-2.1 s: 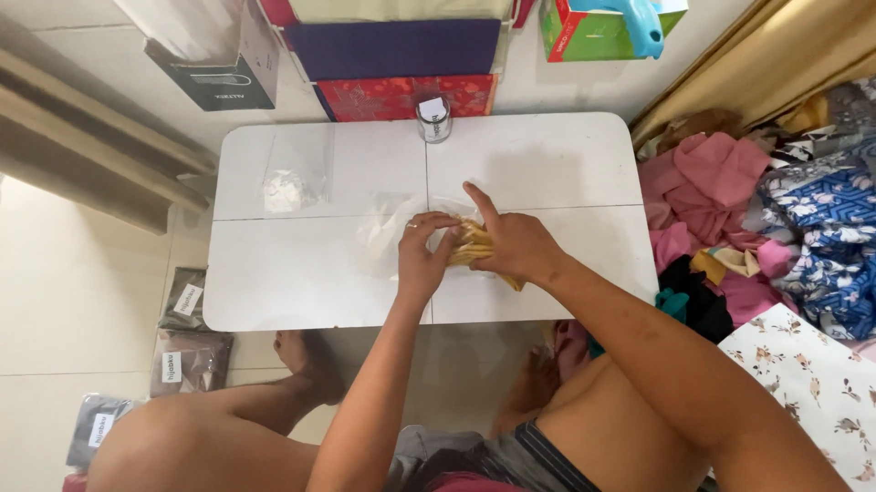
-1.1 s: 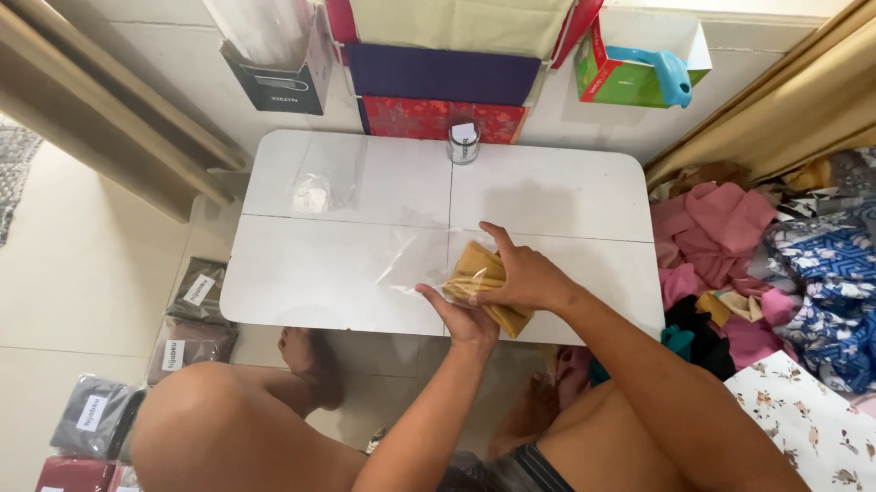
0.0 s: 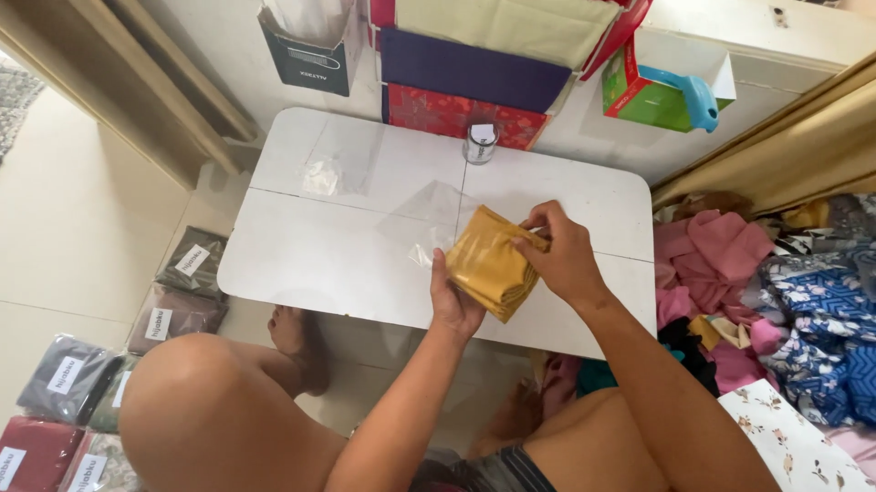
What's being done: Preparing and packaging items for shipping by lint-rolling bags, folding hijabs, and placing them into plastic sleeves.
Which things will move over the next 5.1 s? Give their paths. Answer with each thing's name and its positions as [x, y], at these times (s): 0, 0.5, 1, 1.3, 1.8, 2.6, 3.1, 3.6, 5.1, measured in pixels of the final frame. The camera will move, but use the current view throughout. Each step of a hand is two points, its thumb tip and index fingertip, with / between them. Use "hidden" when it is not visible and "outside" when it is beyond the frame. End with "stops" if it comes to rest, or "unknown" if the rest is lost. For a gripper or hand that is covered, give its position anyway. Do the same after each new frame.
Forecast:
folded mustard yellow hijab: [493, 261] [477, 242] [456, 257] [468, 251] [463, 255] [471, 232] [527, 236] [549, 206] [477, 207]
clear plastic sleeve: [449, 239] [457, 227] [438, 242] [455, 236] [458, 237] [469, 223] [539, 238] [568, 199] [497, 176]
left hand: [431, 245]/[474, 233] [420, 211]/[467, 205] [403, 240]/[445, 231] [415, 246]/[466, 224] [410, 245]/[474, 219] [435, 229]/[485, 211] [431, 235]/[409, 187] [555, 198]/[572, 148] [497, 146]/[504, 137]
right hand: [515, 240]/[532, 223] [489, 277]/[489, 237] [467, 287]/[467, 260] [462, 292]/[467, 260] [455, 304]/[457, 268] [484, 260]/[483, 246] [563, 244]/[557, 214] [611, 231]/[622, 214] [569, 205]/[618, 95]

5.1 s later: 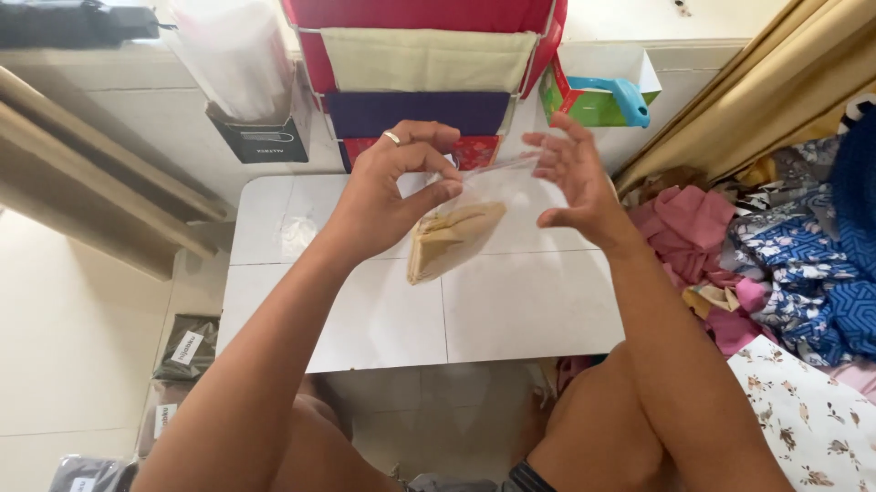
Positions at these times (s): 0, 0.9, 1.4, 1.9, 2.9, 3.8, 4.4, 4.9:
folded mustard yellow hijab: [453, 239] [439, 283] [436, 277] [439, 279] [439, 280] [440, 287] stops
clear plastic sleeve: [463, 216] [452, 266] [467, 259] [463, 257] [460, 255] [467, 268] [462, 270] [459, 273]
white hijabku label card: hidden hidden hidden [442, 163] [511, 174] [525, 239] [510, 243] [497, 243]
left hand: [456, 189]/[460, 180] [414, 223]/[391, 175] [479, 272]/[441, 237] [478, 273]/[440, 236] [474, 272]/[440, 238] [452, 236]/[447, 215] [395, 288]/[397, 255] [422, 265]/[413, 238]
right hand: [536, 224]/[556, 113] [462, 311]/[491, 343] [508, 283]/[523, 278] [459, 167]/[455, 163] [506, 173]/[506, 169] [522, 228]/[524, 225] [504, 244]/[507, 234] [488, 257]/[492, 234]

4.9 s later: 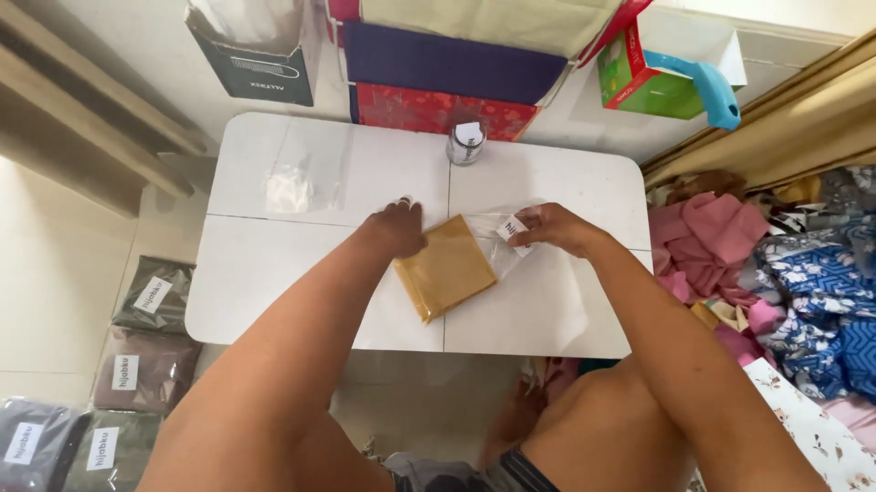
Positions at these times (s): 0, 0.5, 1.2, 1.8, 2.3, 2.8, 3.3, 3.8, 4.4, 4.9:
folded mustard yellow hijab: [445, 268] [446, 272] [452, 226] [452, 239] [433, 237] [434, 229] [443, 230] [414, 231] [412, 241] [476, 218]
clear plastic sleeve: [465, 257] [460, 263] [491, 215] [494, 231] [468, 229] [463, 224] [473, 226] [463, 215] [464, 226] [485, 188]
white hijabku label card: [513, 231] [497, 243] [522, 204] [516, 214] [479, 224] [469, 221] [470, 225] [432, 231] [423, 244] [472, 229]
left hand: [424, 241]/[416, 209] [443, 263]/[427, 234] [442, 230]/[434, 189] [454, 234]/[442, 193] [437, 230]/[433, 194] [441, 222]/[439, 189] [454, 226]/[450, 194] [410, 227]/[412, 186] [394, 243]/[408, 213] [451, 238]/[449, 177]
right hand: [503, 247]/[507, 219] [494, 253]/[491, 229] [516, 228]/[517, 194] [523, 223]/[526, 211] [493, 233]/[490, 214] [478, 232]/[481, 213] [479, 237]/[484, 215] [548, 212]/[540, 188] [572, 222]/[581, 148] [508, 232]/[509, 199]

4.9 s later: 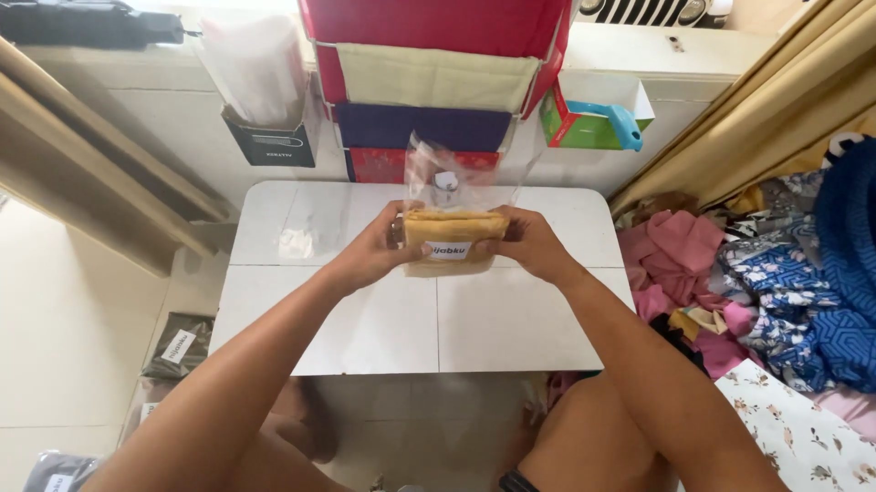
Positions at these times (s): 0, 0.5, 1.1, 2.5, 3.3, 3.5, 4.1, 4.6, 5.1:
folded mustard yellow hijab: [450, 241] [472, 264] [468, 274] [460, 280] [467, 272] [462, 269] [467, 273] [486, 230] [271, 338]
clear plastic sleeve: [452, 213] [467, 261] [463, 257] [460, 278] [467, 272] [462, 269] [467, 273] [486, 230] [271, 338]
white hijabku label card: [448, 250] hidden hidden [455, 283] [466, 260] [464, 257] [466, 261] [480, 224] [258, 339]
left hand: [428, 256]/[424, 209] [448, 279]/[446, 269] [437, 278]/[437, 271] [447, 297]/[423, 249] [466, 268]/[431, 254] [458, 271]/[430, 234] [465, 276]/[440, 241] [466, 242]/[430, 214] [208, 405]/[199, 332]
right hand: [480, 251]/[477, 224] [493, 281]/[484, 250] [504, 257]/[494, 256] [487, 297]/[488, 256] [488, 254]/[500, 235] [475, 267]/[470, 236] [480, 268]/[487, 231] [504, 218]/[529, 188] [467, 267]/[457, 216]

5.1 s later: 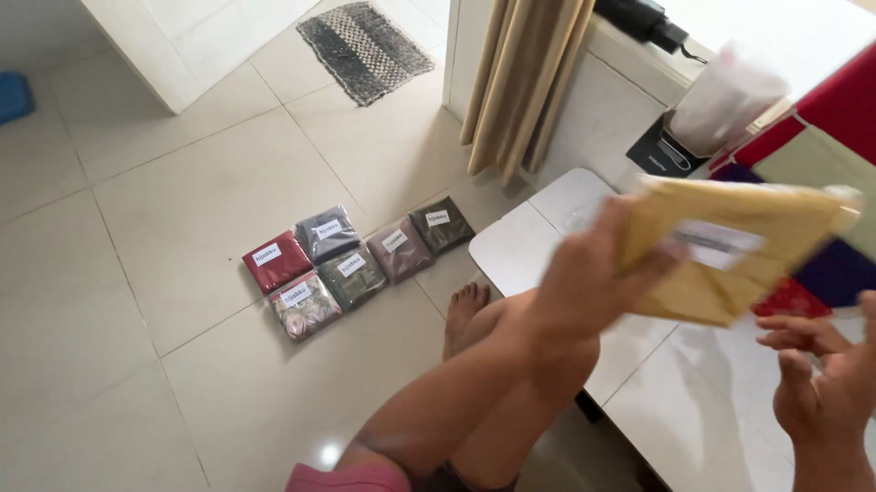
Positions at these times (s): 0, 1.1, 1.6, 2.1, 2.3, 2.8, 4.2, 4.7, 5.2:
folded mustard yellow hijab: [725, 250] [378, 223] hidden hidden hidden hidden [487, 187] stops
clear plastic sleeve: [725, 250] [378, 223] hidden hidden hidden hidden [487, 187] stops
white hijabku label card: [714, 245] [379, 209] hidden hidden hidden hidden hidden hidden hidden
blue floral patterned hijab: outside outside outside outside outside outside [849, 444] [853, 453] [817, 356]
left hand: [669, 249]/[645, 214] [396, 216]/[364, 196] unknown
right hand: [792, 351]/[800, 313] [665, 381]/[681, 369] outside outside outside outside [841, 376]/[812, 355] [847, 408]/[833, 363] outside

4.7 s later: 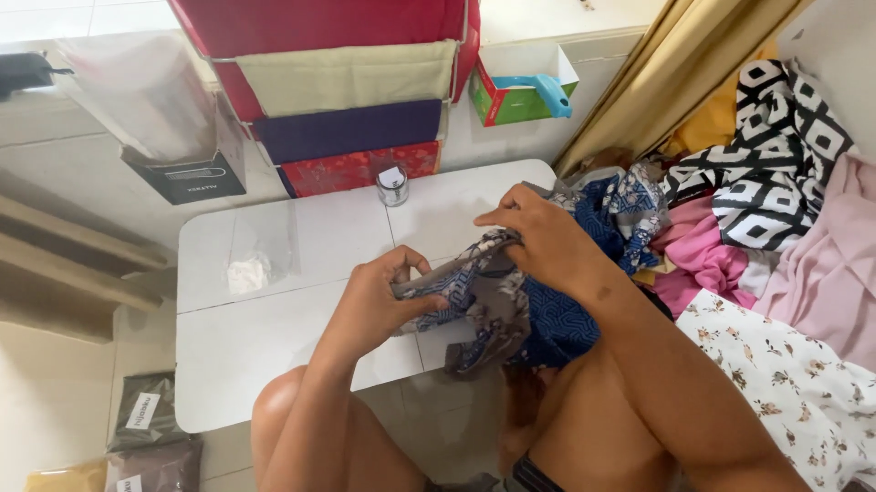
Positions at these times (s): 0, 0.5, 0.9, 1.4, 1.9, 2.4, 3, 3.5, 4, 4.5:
blue floral patterned hijab: [547, 280] [472, 238] [473, 275] [541, 265] [572, 256] [582, 267] [509, 266] [505, 277] [502, 288] [502, 297]
left hand: [439, 297]/[427, 279] [229, 252]/[204, 241] [94, 309]/[97, 286] [419, 275]/[440, 231] [389, 258]/[404, 261] [392, 287]/[364, 286] [202, 260]/[205, 248] [425, 249]/[412, 289] [491, 265]/[491, 269] [478, 284]/[475, 268]
right hand: [518, 247]/[482, 228] [651, 174]/[635, 180] [842, 203]/[854, 180] [458, 312]/[454, 246] [717, 146]/[716, 137] [852, 142]/[841, 158] [799, 142]/[786, 152] [580, 192]/[569, 204] [497, 221]/[499, 175] [458, 248]/[457, 242]

